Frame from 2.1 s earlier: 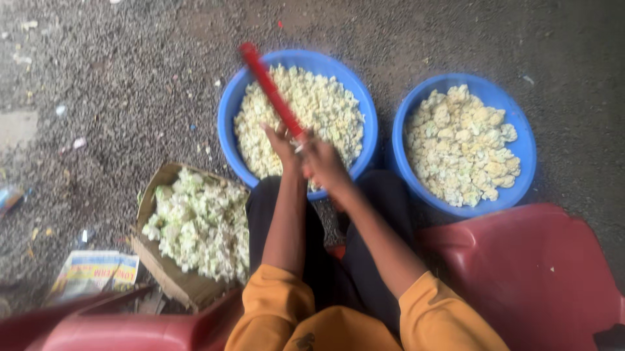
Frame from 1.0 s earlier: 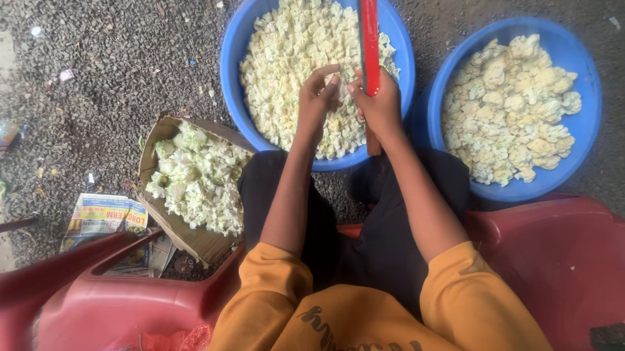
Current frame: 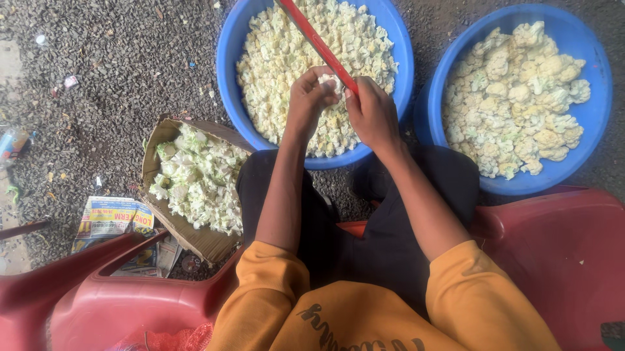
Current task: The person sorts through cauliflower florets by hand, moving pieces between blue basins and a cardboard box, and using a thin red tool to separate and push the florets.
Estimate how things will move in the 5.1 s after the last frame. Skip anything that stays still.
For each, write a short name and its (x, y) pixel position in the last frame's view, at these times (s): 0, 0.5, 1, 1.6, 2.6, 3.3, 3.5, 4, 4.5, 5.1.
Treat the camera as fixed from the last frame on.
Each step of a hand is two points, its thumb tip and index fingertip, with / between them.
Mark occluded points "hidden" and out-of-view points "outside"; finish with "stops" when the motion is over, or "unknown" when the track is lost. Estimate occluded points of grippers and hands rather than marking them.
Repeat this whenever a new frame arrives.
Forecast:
long red knife with wooden handle: (334, 66) (320, 73) (328, 70) (351, 64) (333, 71) (341, 69) (341, 68) (336, 79) (318, 93) (306, 94)
small cauliflower floret: (329, 84) (328, 91) (329, 89) (336, 87) (331, 86) (337, 84) (338, 84) (330, 94) (317, 112) (320, 114)
left hand: (331, 85)/(333, 74) (333, 91)/(339, 86) (337, 90)/(340, 83) (344, 95)/(345, 72) (328, 82)/(323, 53) (334, 81)/(315, 43) (335, 83)/(316, 44) (297, 68)/(317, 50) (274, 68)/(332, 56) (294, 60)/(325, 77)
right hand: (347, 90)/(355, 94) (344, 100)/(348, 104) (344, 100)/(350, 95) (349, 89)/(346, 88) (342, 100)/(345, 105) (345, 98)/(349, 101) (345, 99)/(351, 100) (337, 108)/(336, 109) (326, 126)/(323, 120) (317, 123)/(320, 112)

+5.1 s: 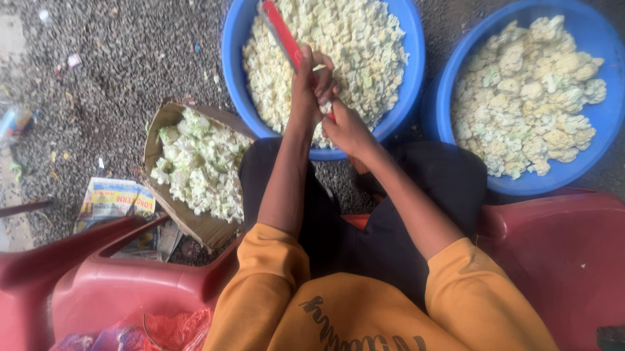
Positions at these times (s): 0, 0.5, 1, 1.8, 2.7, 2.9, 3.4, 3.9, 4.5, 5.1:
long red knife with wooden handle: (312, 86) (310, 86) (313, 96) (468, 52) (377, 50) (380, 50) (373, 52) (346, 73) (321, 103) (258, 122)
cauliflower floret: hidden hidden hidden hidden (333, 65) (344, 72) (331, 91) (317, 111) (321, 105) (301, 83)
left hand: (301, 50)/(332, 69) (308, 50)/(315, 74) (279, 65)/(317, 68) (259, 74)/(286, 63) (351, 78)/(342, 49) (350, 73)/(352, 52) (329, 51)/(331, 45) (306, 81)/(302, 59) (318, 62)/(324, 83) (258, 66)/(300, 59)
right hand: (323, 116)/(326, 105) (315, 115)/(318, 109) (321, 123)/(316, 120) (443, 73)/(445, 68) (369, 74)/(379, 69) (361, 80)/(366, 81) (366, 75)/(366, 79) (342, 104)/(336, 116) (332, 112)/(328, 140) (289, 134)/(290, 154)

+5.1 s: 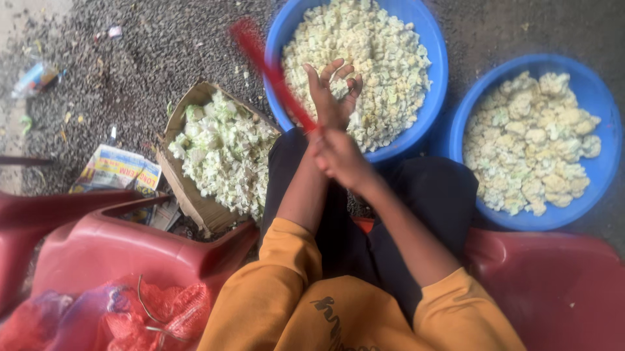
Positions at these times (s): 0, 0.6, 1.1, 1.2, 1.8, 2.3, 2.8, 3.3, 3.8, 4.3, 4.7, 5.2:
long red knife with wooden handle: (298, 112) (358, 97) (355, 103) (355, 104) (350, 106) (358, 98) (375, 94) (371, 95) (358, 102) (358, 104) (354, 101) (346, 102)
cauliflower floret: (339, 88) (346, 97) (347, 104) (347, 105) (347, 108) (341, 101) (364, 108) (364, 108) (355, 116) (352, 108) stops
left hand: (304, 66)/(342, 66) (318, 62)/(363, 63) (315, 66)/(364, 71) (315, 67)/(365, 72) (317, 70)/(361, 90) (310, 74)/(342, 79) (343, 76)/(367, 73) (354, 77)/(380, 81) (346, 82)/(372, 81) (332, 77)/(361, 71) (330, 71)/(361, 64) (323, 69)/(368, 74)
right hand: (325, 128)/(321, 148) (360, 118)/(365, 124) (357, 124)/(361, 126) (358, 124)/(362, 125) (355, 127)/(359, 104) (364, 120)/(365, 122) (362, 111)/(370, 104) (365, 117)/(370, 111) (363, 117)/(364, 105) (361, 126)/(367, 129) (356, 131)/(363, 129) (353, 135)/(358, 126)

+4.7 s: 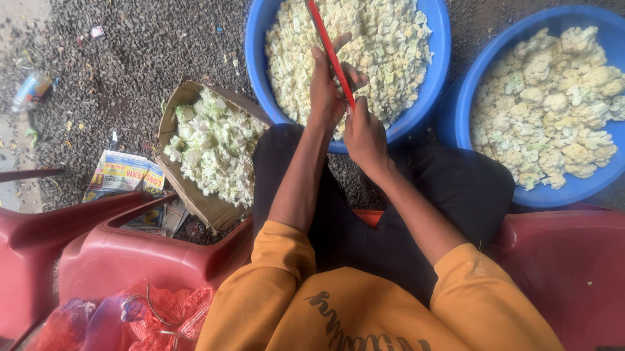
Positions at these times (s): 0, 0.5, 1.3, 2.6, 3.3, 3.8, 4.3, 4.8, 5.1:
long red knife with wooden handle: (343, 80) (335, 81) (409, 46) (361, 74) (353, 84) (351, 81) (348, 80) (382, 68) (374, 70)
cauliflower floret with stalk: hidden hidden hidden (344, 77) (345, 92) (346, 89) (346, 89) (354, 57) (359, 66)
left hand: (312, 50)/(347, 37) (304, 48)/(356, 48) unknown
right hand: (348, 113)/(355, 110) (346, 117)/(350, 107) (401, 53)/(396, 57) (369, 103)/(375, 109) (363, 109)/(368, 105) (361, 105)/(366, 105) (366, 105)/(368, 108) (382, 93)/(381, 100) (377, 90)/(383, 96)

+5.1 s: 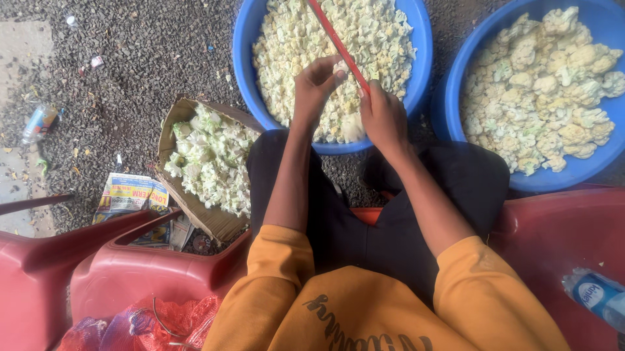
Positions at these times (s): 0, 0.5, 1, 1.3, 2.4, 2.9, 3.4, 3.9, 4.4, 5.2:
long red knife with wooden handle: (355, 71) (361, 67) (381, 65) (356, 70) (339, 64) (334, 70) (343, 70) (346, 63) (373, 54) (443, 55)
cauliflower floret with stalk: (341, 68) (356, 77) (345, 71) (346, 74) (347, 81) (343, 83) (343, 88) (343, 83) hidden hidden
left hand: (343, 74)/(340, 59) (358, 81)/(355, 72) (349, 77)/(351, 64) (350, 77)/(351, 67) (355, 83)/(353, 79) (348, 87)/(353, 81) (340, 84)/(349, 81) (337, 87)/(348, 68) (322, 78)/(312, 59) (369, 124)/(359, 102)
right hand: (360, 91)/(367, 96) (362, 87)/(364, 87) (375, 80)/(370, 85) (358, 87)/(362, 94) (355, 92)/(360, 92) (356, 97)/(359, 93) (353, 96)/(356, 103) (354, 90)/(359, 98) (368, 81)/(368, 78) (426, 58)/(423, 58)

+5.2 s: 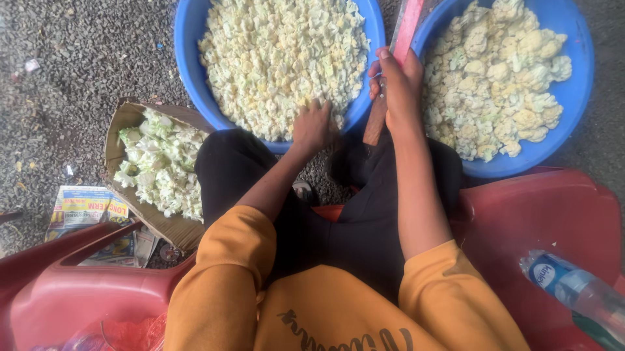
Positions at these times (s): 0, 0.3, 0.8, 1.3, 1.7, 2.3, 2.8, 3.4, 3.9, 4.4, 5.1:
long red knife with wooden handle: (399, 51) (364, 51) (343, 53) (329, 46) (293, 82) (302, 77) (297, 68) (296, 60) (317, 58) (348, 55) (437, 90)
large white cauliflower floret: hidden (324, 79) (307, 79) (303, 99) (293, 93) (295, 89) (301, 94) (308, 85) hidden hidden hidden
left hand: (337, 122)/(327, 101) (344, 92)/(319, 66) (298, 75)/(289, 39) (293, 85)/(311, 68) (284, 78)/(283, 44) (287, 74)/(292, 39) (294, 78)/(291, 43) (299, 82)/(305, 63) (268, 62)/(270, 53) (313, 91)/(314, 83) outside
right hand: (383, 54)/(381, 54) (351, 72)/(357, 72) (328, 81)/(330, 73) (312, 88)/(318, 72) (320, 106)/(325, 105) (314, 98)/(317, 89) (310, 107)/(317, 79) (319, 101)/(321, 86) (321, 85)/(322, 88) (344, 77)/(344, 71) (417, 115)/(412, 110)

